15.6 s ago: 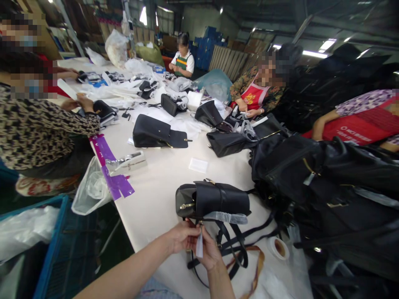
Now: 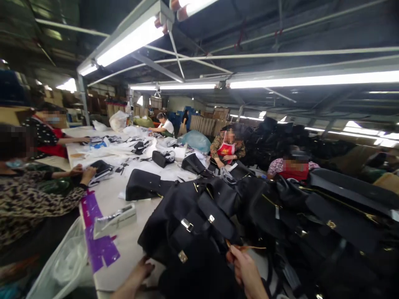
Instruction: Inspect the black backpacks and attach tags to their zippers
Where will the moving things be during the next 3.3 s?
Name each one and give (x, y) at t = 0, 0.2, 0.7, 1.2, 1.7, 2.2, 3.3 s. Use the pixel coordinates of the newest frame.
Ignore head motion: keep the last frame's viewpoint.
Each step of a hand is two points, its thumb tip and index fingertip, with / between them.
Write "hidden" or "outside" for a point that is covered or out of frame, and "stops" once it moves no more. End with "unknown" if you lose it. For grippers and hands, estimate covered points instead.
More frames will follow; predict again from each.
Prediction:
bunch of black backpacks: (190, 233) (181, 236) (182, 241) (185, 236) stops
brown tie strap: (236, 248) (225, 245) (215, 252) (222, 261) (210, 271) (217, 261) (218, 262)
left hand: (154, 260)/(155, 258) (147, 275)/(145, 280) (196, 249)/(204, 253) (225, 255)/(225, 256) (202, 257)/(204, 271) (206, 230)/(205, 243) (205, 262)/(212, 262)
right hand: (228, 243)/(232, 259) (224, 243)/(226, 259) (211, 254)/(210, 264) (220, 255)/(214, 268) (209, 272)/(203, 270) (225, 266)/(220, 274) (213, 274)/(219, 282)

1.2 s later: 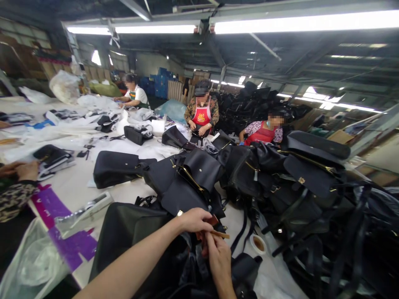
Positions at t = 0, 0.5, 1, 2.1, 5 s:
brown tie strap: (209, 233) (199, 256) (206, 242) (207, 238) hidden
left hand: (212, 227)/(212, 227) (190, 247)/(193, 258) (193, 217)/(193, 229) (194, 241)/(200, 238) (221, 258)/(211, 233)
right hand: (207, 228)/(202, 240) (199, 256)/(192, 254) (214, 241)/(209, 247) (202, 255)/(209, 257) outside/(241, 269)

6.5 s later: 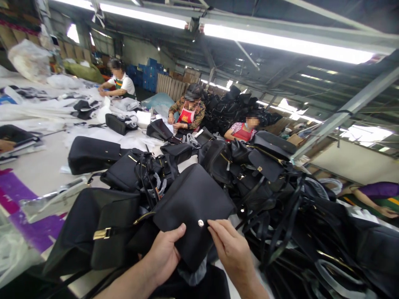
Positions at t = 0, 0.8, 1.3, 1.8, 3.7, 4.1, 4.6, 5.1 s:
black backpack with gold snap and zipper: (193, 212) (197, 215) (202, 218) (203, 200) (199, 197) stops
left hand: (188, 224)/(185, 215) (191, 228)/(188, 211) (206, 235)/(206, 222) (215, 194)/(220, 199) (179, 201)/(181, 208) (181, 204)/(181, 211) (185, 208)/(185, 215) (184, 205)/(184, 214)
right hand: (213, 230)/(205, 224) (255, 227)/(255, 231) unknown

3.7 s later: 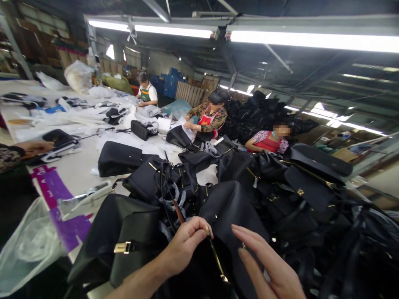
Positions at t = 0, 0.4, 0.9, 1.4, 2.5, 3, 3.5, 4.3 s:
left hand: (208, 229)/(210, 238) (208, 232)/(209, 241) (213, 238)/(214, 248) (212, 233)/(212, 246) (214, 244)/(218, 257) (215, 245)/(217, 255) (215, 247)/(217, 258) (202, 239)/(198, 220)
right hand: (243, 256)/(232, 236) (217, 235)/(212, 241) (228, 240)/(223, 234) (225, 233)/(217, 235) (221, 253)/(218, 248) (225, 252)/(225, 237) (226, 253)/(227, 241) (225, 291)/(225, 253)

